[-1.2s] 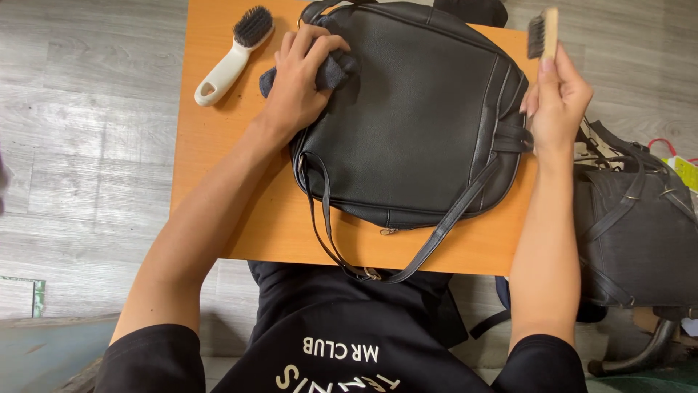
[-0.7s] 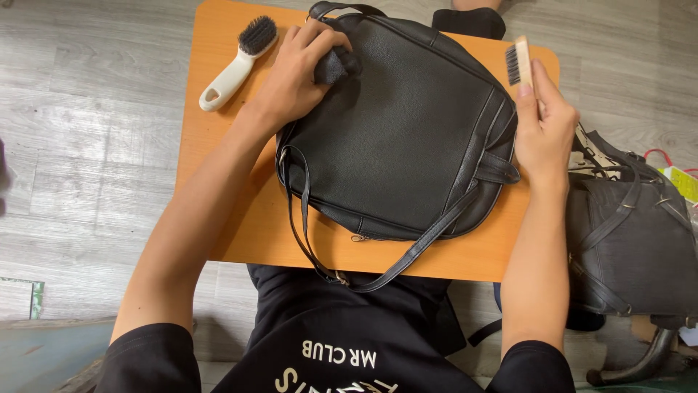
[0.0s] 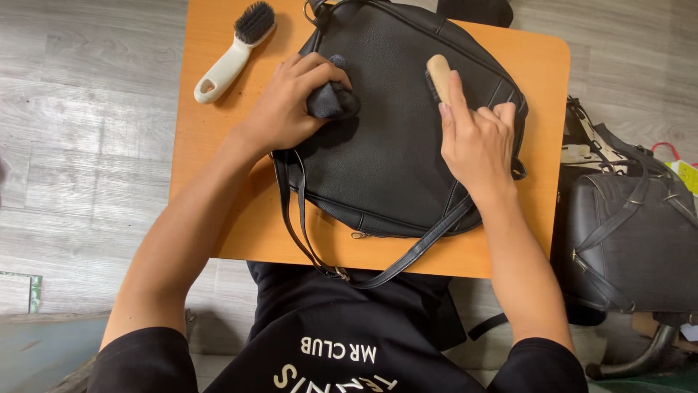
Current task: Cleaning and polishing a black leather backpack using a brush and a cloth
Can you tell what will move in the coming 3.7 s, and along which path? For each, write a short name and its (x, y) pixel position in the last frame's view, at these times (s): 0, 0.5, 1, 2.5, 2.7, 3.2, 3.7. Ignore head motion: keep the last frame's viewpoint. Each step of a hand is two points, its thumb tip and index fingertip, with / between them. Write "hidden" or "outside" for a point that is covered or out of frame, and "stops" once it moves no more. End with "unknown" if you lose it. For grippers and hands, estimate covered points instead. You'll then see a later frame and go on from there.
small wooden brush: (440, 83) (403, 115) (366, 152) (406, 112) (373, 142) (391, 124) (399, 117)
right hand: (439, 111)/(446, 78) (411, 140)/(400, 109) (385, 167)/(371, 137) (413, 140)/(408, 109) (392, 159)/(381, 130) (405, 145)/(398, 119) (407, 145)/(401, 115)

